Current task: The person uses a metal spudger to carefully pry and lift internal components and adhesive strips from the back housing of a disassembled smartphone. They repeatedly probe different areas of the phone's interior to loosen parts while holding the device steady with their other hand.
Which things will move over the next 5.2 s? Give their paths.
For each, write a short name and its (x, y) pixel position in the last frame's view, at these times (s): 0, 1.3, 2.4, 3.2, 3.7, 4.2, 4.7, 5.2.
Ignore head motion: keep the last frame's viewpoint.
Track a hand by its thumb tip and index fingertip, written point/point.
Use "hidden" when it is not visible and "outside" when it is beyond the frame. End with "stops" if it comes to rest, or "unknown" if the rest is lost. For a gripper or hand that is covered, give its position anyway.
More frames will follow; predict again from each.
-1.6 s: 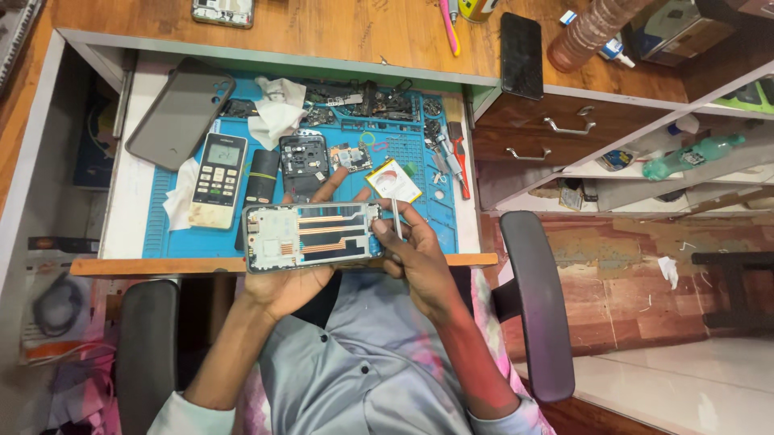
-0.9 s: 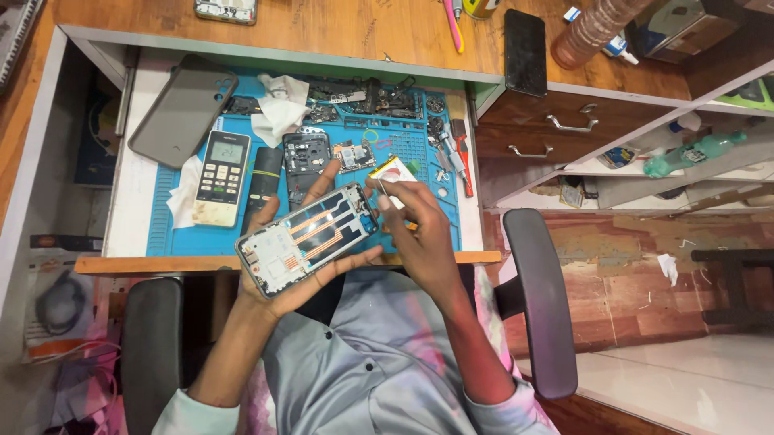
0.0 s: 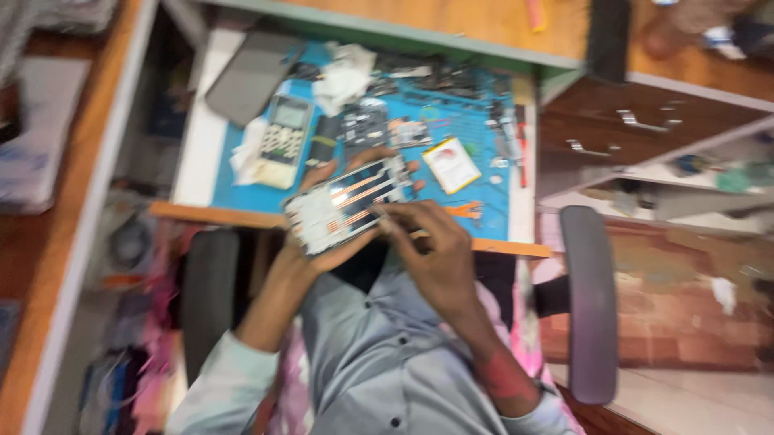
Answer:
metal tweezers-like spudger: (399, 222) (379, 233) (376, 228) (378, 229) (386, 229) (384, 233) (382, 230) (377, 231)
right hand: (384, 225)/(379, 205) (362, 230)/(366, 214) (364, 222)/(364, 208) (356, 230)/(361, 207) (371, 229)/(368, 206) (366, 231)/(364, 209) (372, 230)/(370, 209) (371, 229)/(369, 213)

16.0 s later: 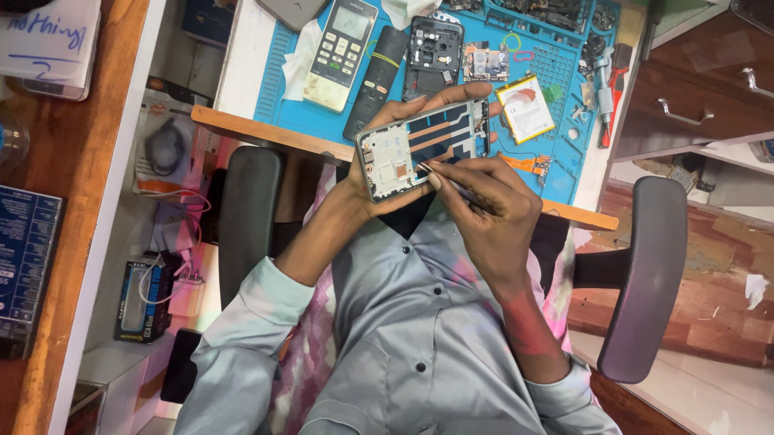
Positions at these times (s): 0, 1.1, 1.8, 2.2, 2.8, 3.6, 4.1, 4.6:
metal tweezers-like spudger: (457, 187) (453, 183) (451, 182) (451, 183) (452, 181) (453, 186) (451, 177) (447, 171)
right hand: (435, 178)/(440, 159) (434, 174)/(437, 155) (434, 174)/(440, 156) (435, 175)/(441, 156) (434, 174)/(437, 153) (431, 177)/(436, 156) (423, 174)/(432, 152) (422, 166)/(431, 154)

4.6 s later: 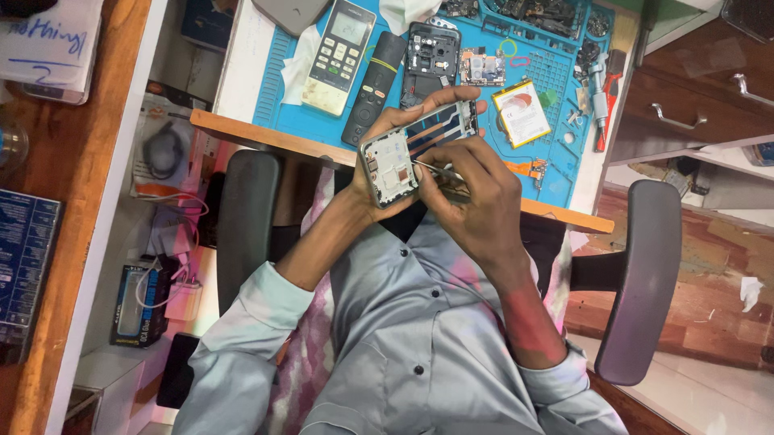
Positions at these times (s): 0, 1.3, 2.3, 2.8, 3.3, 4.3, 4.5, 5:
metal tweezers-like spudger: (445, 174) (445, 170) (498, 174) (496, 167) (492, 167) (496, 171) (495, 174) (484, 171)
left hand: (413, 106)/(471, 91) (415, 106)/(470, 93) (395, 127)/(484, 80) (413, 151)/(485, 91) (401, 147)/(483, 81) (412, 146)/(486, 89) stops
right hand: (420, 169)/(429, 158) (416, 167)/(421, 151) (485, 164)/(494, 145) (483, 157)/(493, 140) (480, 157)/(487, 139) (478, 160)/(482, 144) (477, 157)/(481, 143) (452, 166)/(472, 139)

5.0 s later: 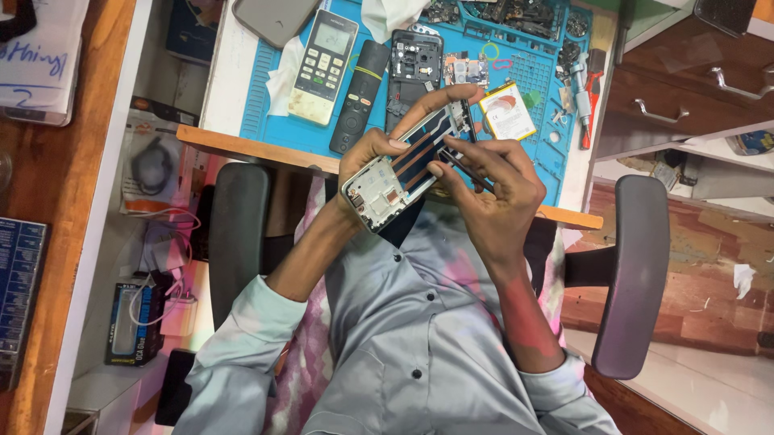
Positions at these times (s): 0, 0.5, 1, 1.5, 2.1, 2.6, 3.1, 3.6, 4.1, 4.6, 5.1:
smartphone mid-frame with copper strips: (408, 166) (406, 163) (404, 161) (404, 162) (405, 162) (409, 167) (396, 151) stops
metal tweezers-like spudger: (467, 170) (477, 172) (474, 165) (476, 166) (476, 168) (483, 167) (450, 214) (734, 183) (733, 177) (455, 209) (421, 188)
blue adhesive backing strip: hidden hidden hidden hidden (449, 144) (429, 173) (408, 204) (678, 165) hidden hidden hidden
left hand: (397, 148)/(465, 95) (390, 145)/(457, 87) (389, 145)/(457, 81) (387, 146)/(457, 83) (390, 146)/(457, 82) (402, 149)/(463, 90) (377, 128)/(434, 72) (356, 135)/(430, 50) (370, 139)/(443, 50) (378, 149)/(436, 60) (375, 112)/(435, 51)
right hand: (436, 167)/(453, 140) (462, 163)/(468, 137) (459, 157)/(464, 135) (461, 158)/(465, 138) (458, 157)/(463, 137) (453, 143)/(460, 131) (422, 216)/(426, 207) (711, 181)/(732, 177) (692, 167)/(712, 159) (435, 206)/(436, 187) (407, 186)/(408, 165)

